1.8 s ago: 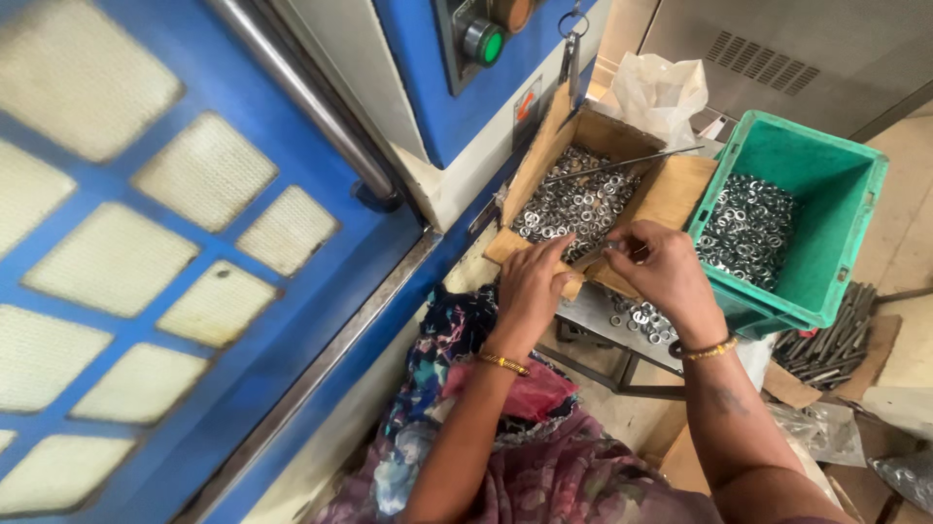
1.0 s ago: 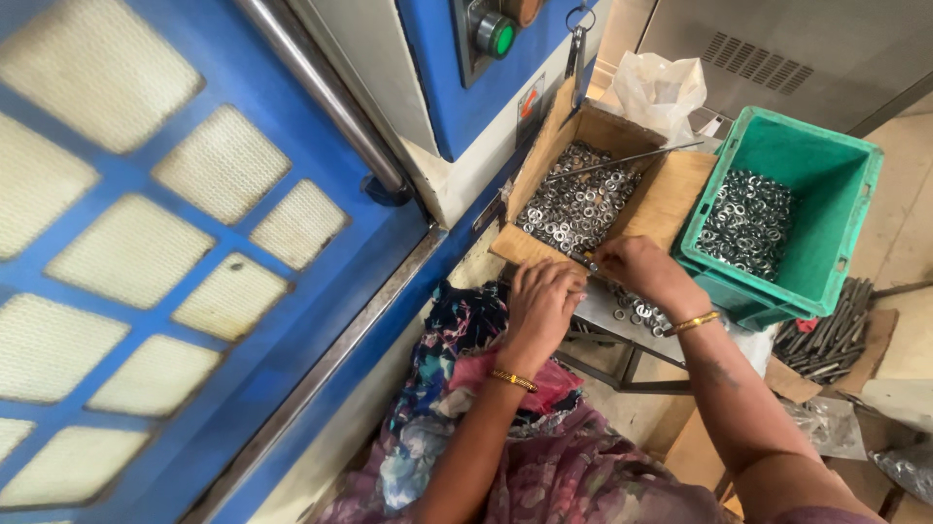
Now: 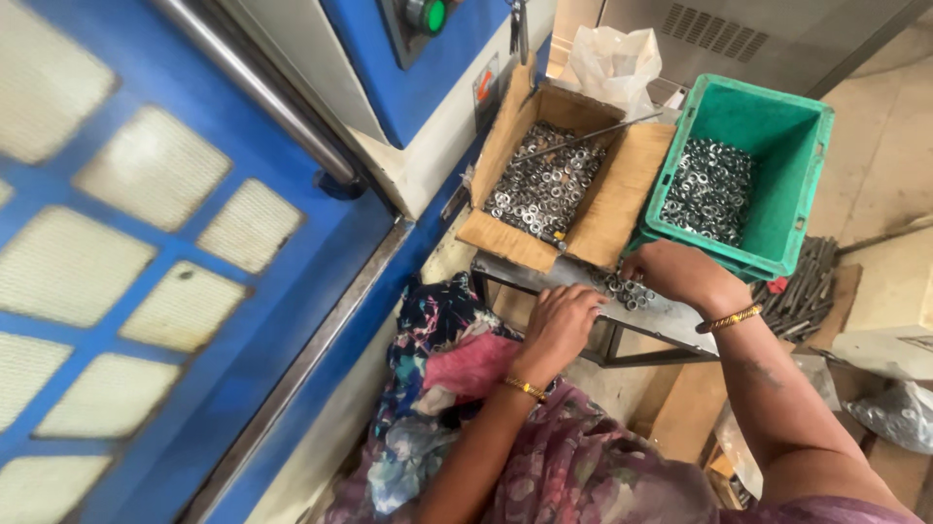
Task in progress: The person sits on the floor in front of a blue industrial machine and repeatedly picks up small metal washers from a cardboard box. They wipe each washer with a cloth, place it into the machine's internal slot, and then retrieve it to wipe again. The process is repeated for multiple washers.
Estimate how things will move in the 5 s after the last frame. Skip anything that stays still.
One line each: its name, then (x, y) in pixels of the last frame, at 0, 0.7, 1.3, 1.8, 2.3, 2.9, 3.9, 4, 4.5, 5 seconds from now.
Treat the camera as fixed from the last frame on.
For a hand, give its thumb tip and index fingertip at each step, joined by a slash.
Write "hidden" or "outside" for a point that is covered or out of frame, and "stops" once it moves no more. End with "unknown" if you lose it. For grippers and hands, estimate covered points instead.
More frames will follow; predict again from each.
small metal washer: hidden hidden (613, 283) (591, 281) (499, 277) (360, 287) (69, 115) (78, 109) (95, 112) (97, 112)
left hand: (596, 311)/(603, 301) (608, 311)/(612, 290) (606, 289)/(601, 279) (581, 294)/(577, 281) (492, 290)/(482, 282) (348, 301)/(337, 292) (128, 182)/(58, 125) (127, 181)/(60, 123) (130, 187)/(54, 128) (142, 183)/(69, 123)
right hand: (638, 273)/(624, 275) (625, 287)/(623, 277) (627, 288)/(619, 278) (597, 279)/(588, 270) (515, 275)/(503, 267) (387, 283)/(373, 280) (80, 136)/(65, 102) (89, 130)/(78, 99) (105, 128)/(96, 102) (112, 126)/(99, 104)

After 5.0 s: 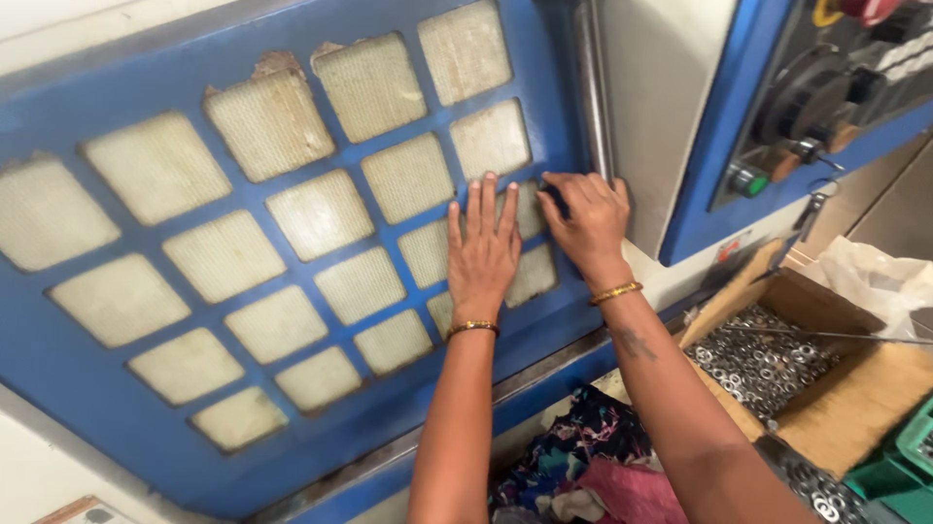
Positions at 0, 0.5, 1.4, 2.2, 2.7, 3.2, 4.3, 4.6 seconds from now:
left hand: (514, 226)/(511, 183) (517, 226)/(515, 182) (534, 236)/(516, 182) stops

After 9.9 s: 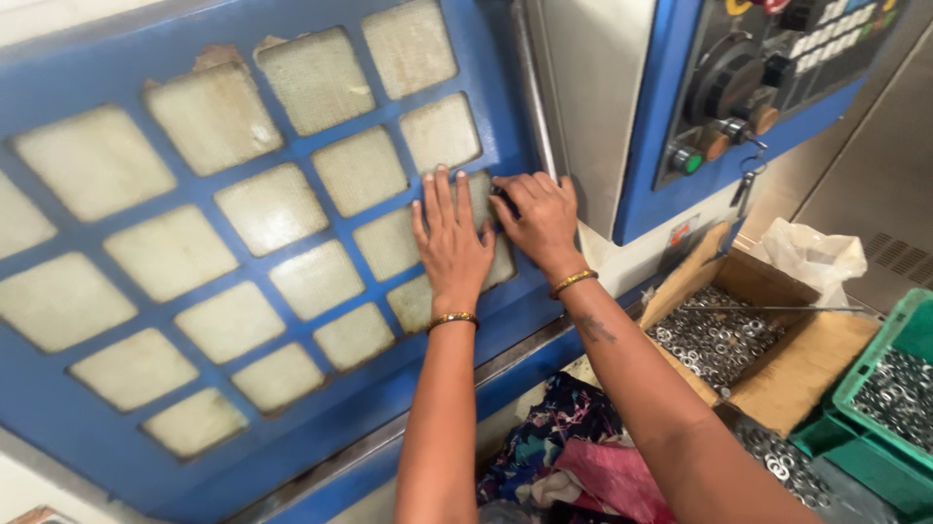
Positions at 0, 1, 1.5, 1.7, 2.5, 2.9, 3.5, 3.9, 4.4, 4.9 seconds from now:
small metal washer: (494, 189) outside outside outside (552, 153) (498, 133) (497, 135) stops
left hand: (486, 221)/(458, 172) outside outside outside (520, 200)/(513, 148) (474, 173)/(456, 128) (476, 177)/(459, 138) (477, 176)/(460, 136) (469, 179)/(457, 143) (471, 180)/(453, 144)
right hand: (494, 197)/(499, 183) outside outside outside (547, 168)/(559, 139) (493, 140)/(504, 122) (491, 141)/(501, 124) (492, 144)/(496, 132) stops

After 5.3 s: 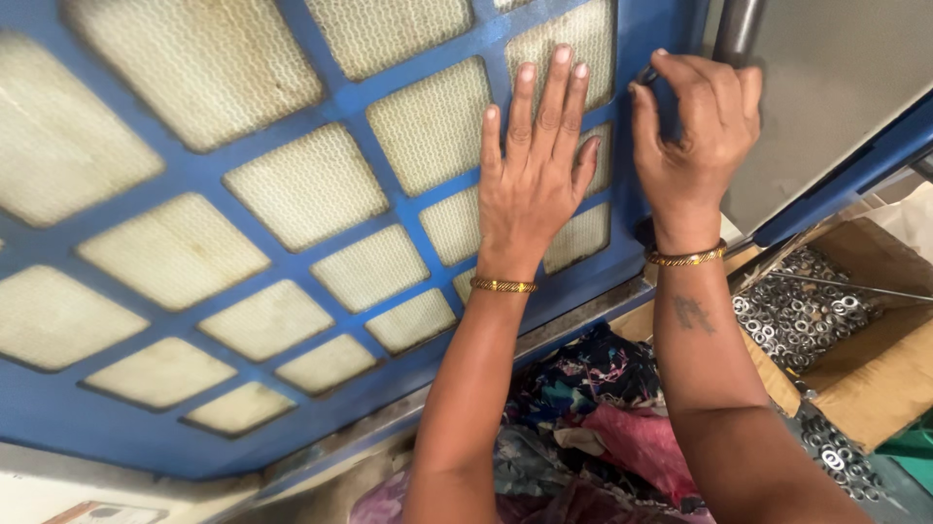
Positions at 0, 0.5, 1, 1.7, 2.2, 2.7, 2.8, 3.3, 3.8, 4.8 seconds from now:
blue sliding machine door: (369, 221) (369, 221) (369, 221) (278, 295) (59, 412) (31, 451) (18, 454) (62, 425) (5, 433) (15, 431)
small metal washer: (646, 74) (647, 72) (681, 86) (566, 201) (349, 363) (403, 272) (397, 272) (324, 284) (283, 257) (293, 270)
left hand: (589, 133)/(575, 69) (588, 130)/(599, 74) (585, 148)/(609, 99) (498, 213)/(510, 171) (389, 322)/(358, 281) (287, 359)/(206, 328) (267, 364)/(193, 337) (149, 432)/(136, 400) (101, 451)/(93, 422) (140, 419)/(115, 410)
right hand: (648, 93)/(657, 70) (642, 82)/(662, 56) (669, 99)/(696, 70) (562, 207)/(581, 187) (358, 371)/(359, 353) (404, 284)/(406, 257) (397, 280)/(399, 256) (324, 288)/(320, 274) (288, 267)/(279, 251) (300, 272)/(296, 262)

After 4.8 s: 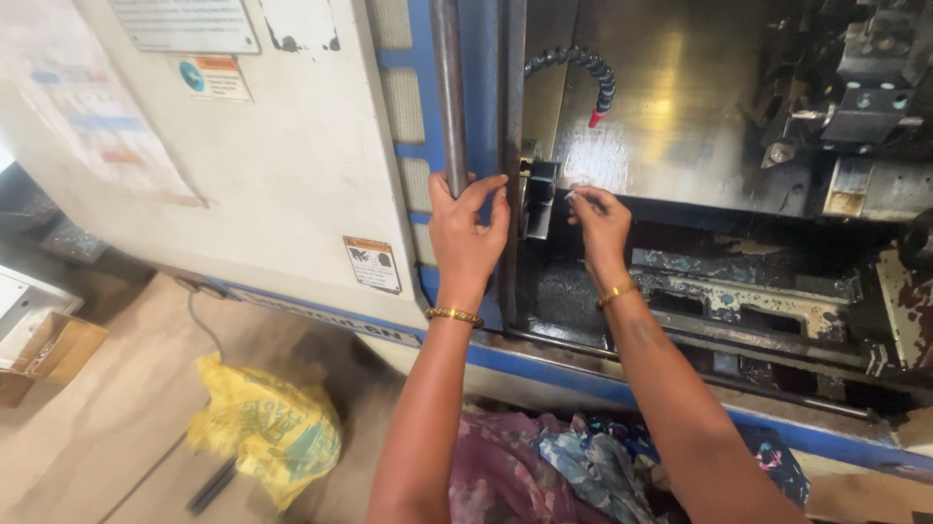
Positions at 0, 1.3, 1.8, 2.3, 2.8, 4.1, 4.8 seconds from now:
right hand: (573, 198)/(575, 190) (570, 195)/(573, 185) (559, 200)/(562, 188) (556, 198)/(557, 189) (556, 200)/(557, 194) (534, 224)/(553, 193) (535, 230)/(552, 195)

